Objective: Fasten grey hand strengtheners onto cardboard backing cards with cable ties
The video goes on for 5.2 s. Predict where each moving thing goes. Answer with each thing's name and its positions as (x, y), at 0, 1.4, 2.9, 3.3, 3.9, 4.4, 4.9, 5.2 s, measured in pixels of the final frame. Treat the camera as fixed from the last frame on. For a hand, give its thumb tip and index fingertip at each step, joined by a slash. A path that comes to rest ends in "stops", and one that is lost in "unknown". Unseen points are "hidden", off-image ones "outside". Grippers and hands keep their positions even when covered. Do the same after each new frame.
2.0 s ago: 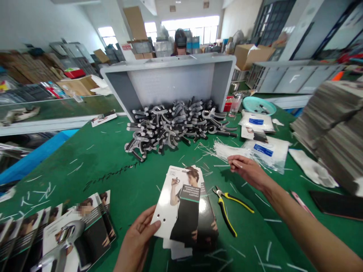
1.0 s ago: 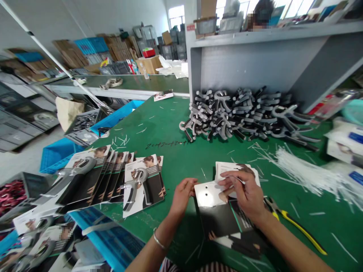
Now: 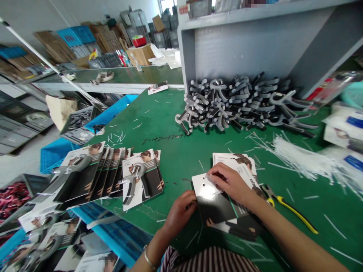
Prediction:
printed cardboard backing card: (217, 199) (227, 203) (230, 190) (232, 190) (238, 195) stops
grey hand strengthener: hidden hidden hidden hidden (245, 177) (234, 189) stops
white cable tie: (209, 177) (234, 177) (214, 193) (221, 202) hidden hidden hidden hidden
left hand: (197, 202)/(202, 204) (212, 188)/(215, 180) (212, 184)/(210, 181) (219, 204)/(208, 187) (228, 175)/(228, 158) (223, 173)/(228, 167) (235, 179)/(240, 177) (235, 176)/(239, 176)
right hand: (212, 177)/(209, 178) (228, 175)/(225, 173) (254, 148)/(248, 147) (234, 125)/(236, 122) (270, 183)/(256, 192) (251, 200)/(248, 197) (239, 180)/(238, 184) (237, 184)/(237, 189)

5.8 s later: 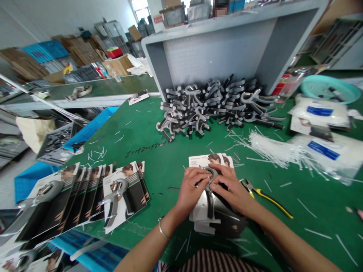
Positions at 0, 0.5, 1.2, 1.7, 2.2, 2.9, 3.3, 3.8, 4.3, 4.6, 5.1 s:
grey hand strengthener: (213, 190) (211, 191) (211, 192) (211, 193) (210, 193) (207, 189) stops
left hand: (211, 179)/(214, 177) (207, 182)/(210, 182) (207, 178)/(208, 178) (207, 179)/(208, 179) (208, 183)/(211, 183) (209, 193)/(210, 196) (210, 213)/(197, 194) (190, 211)/(195, 204) (193, 206)/(197, 206) (199, 206)/(201, 204) (202, 207)/(203, 206)
right hand: (212, 186)/(213, 189) (210, 184)/(211, 187) (212, 186)/(212, 190) (210, 187)/(211, 191) (211, 184)/(211, 187) (211, 179)/(207, 175) (216, 191)/(213, 191) (208, 208)/(205, 214) (206, 208)/(205, 209) (209, 207)/(210, 209) (207, 206)/(211, 210)

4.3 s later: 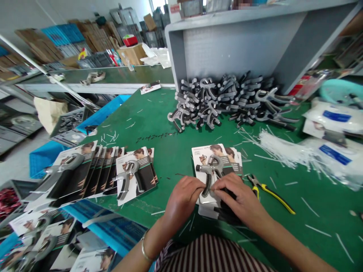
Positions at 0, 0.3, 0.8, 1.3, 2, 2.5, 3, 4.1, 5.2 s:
printed cardboard backing card: (213, 177) (213, 177) (213, 177) (213, 177) (217, 173) (203, 173) (213, 179) (216, 175) (205, 161)
grey hand strengthener: (213, 174) (214, 174) (214, 174) (215, 174) (213, 174) (202, 173) (214, 182) (216, 179) (203, 159)
yellow and black cutting pliers: (264, 193) (264, 193) (264, 193) (264, 193) (261, 196) (281, 210) (244, 215) (235, 198) (220, 215)
left hand: (203, 189)/(206, 189) (208, 190)/(210, 188) (210, 191)/(212, 191) (209, 191)/(210, 193) (197, 184)/(197, 174) (200, 180)/(192, 169) (210, 192)/(203, 173) (212, 187)/(207, 169) (199, 166)/(194, 160)
right hand: (216, 191)/(215, 192) (217, 192)/(218, 194) (216, 191)/(219, 195) (211, 191)/(214, 194) (256, 192)/(256, 187) (285, 208)/(268, 201) (252, 227)/(232, 217) (227, 205)/(229, 208) (220, 206)/(203, 213)

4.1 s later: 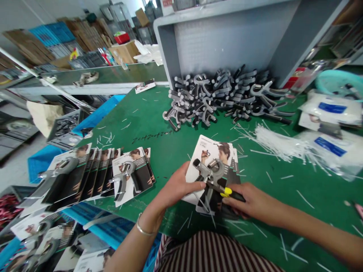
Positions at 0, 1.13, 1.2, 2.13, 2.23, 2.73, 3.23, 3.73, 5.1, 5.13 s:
printed cardboard backing card: (209, 172) (198, 159) (198, 160) (122, 171) (125, 169) (124, 173) stops
printed cardboard backing card: hidden (226, 178) (226, 178) (226, 178) (226, 178) (218, 169) (208, 171) (192, 178) (190, 176) (190, 176)
grey hand strengthener: (210, 176) (197, 156) (198, 157) (120, 171) stops
yellow and black cutting pliers: (230, 194) (214, 211) (214, 211) (264, 181) (260, 180) (252, 186) stops
white cable tie: hidden hidden hidden hidden hidden hidden (255, 139) (224, 143) (208, 169) (210, 169)
left hand: (205, 185)/(201, 166) (192, 164)/(187, 158) (192, 165)/(187, 159) (118, 173)/(113, 166) (122, 173)/(117, 162) (205, 166)/(201, 162) (197, 170)/(195, 168) (190, 174)/(188, 172) (189, 174)/(188, 163) (190, 174)/(189, 163)
right hand: (221, 201)/(224, 204) (213, 203)/(197, 211) (213, 202)/(196, 211) (254, 182)/(256, 184) (253, 183)/(260, 182) (264, 152)/(264, 153) (256, 143)/(254, 145) (227, 142)/(225, 141) (201, 169)/(196, 168) (201, 170)/(197, 169)

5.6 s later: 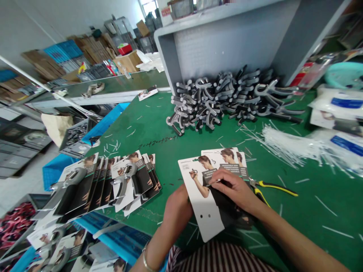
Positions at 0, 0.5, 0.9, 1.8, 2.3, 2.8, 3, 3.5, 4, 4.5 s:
printed cardboard backing card: (207, 196) (214, 197) (207, 196) (205, 197) (202, 194) (200, 191) (203, 189) (207, 180) (219, 189) (221, 203)
white cable tie: (213, 184) (221, 181) (211, 187) (212, 185) (210, 183) hidden hidden hidden hidden hidden
white cable tie: hidden hidden hidden hidden hidden hidden hidden hidden (274, 147) (231, 180)
left hand: (198, 196)/(204, 188) (213, 204)/(220, 201) (205, 202)/(213, 198) (204, 203)/(213, 203) (200, 195)/(204, 195) (191, 185)/(188, 175) (199, 188)/(196, 178) (199, 186)/(197, 178) (192, 175)/(195, 173) (200, 177)/(203, 180)
right hand: (214, 183)/(211, 186) (222, 179)/(220, 180) (217, 185)/(214, 187) (218, 183)/(213, 184) (217, 184)/(209, 183) (209, 189)/(207, 191) (218, 189)/(215, 191) (280, 159)/(280, 160) (274, 147)/(271, 151) (217, 179)/(215, 178)

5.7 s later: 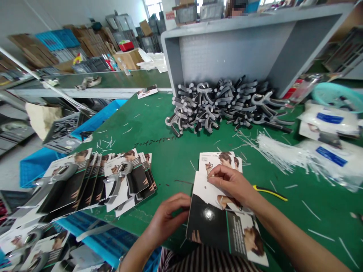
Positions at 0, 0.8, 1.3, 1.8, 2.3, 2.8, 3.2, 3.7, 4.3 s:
printed cardboard backing card: (224, 218) (216, 232) (216, 236) (217, 185) (221, 186) (221, 192) stops
grey hand strengthener: hidden hidden hidden hidden (231, 116) (236, 153) (219, 183) (220, 190) (219, 188)
white cable tie: (209, 180) (203, 194) (199, 202) (204, 198) (207, 201) (208, 203) hidden hidden hidden
left hand: (191, 210)/(198, 210) (200, 204)/(193, 190) (195, 199)/(193, 191) (201, 193)/(197, 186) (204, 199)/(195, 185) (190, 179)/(185, 166) (205, 181)/(207, 175) (219, 178)/(221, 177) (219, 180)/(223, 179)
right hand: (211, 179)/(211, 180) (205, 200)/(204, 192) (198, 214)/(198, 216) (240, 134)/(235, 133) (228, 124)/(227, 124) (262, 149)/(268, 145) (237, 200)/(241, 199) (221, 189)/(220, 191) (221, 187)/(221, 192)

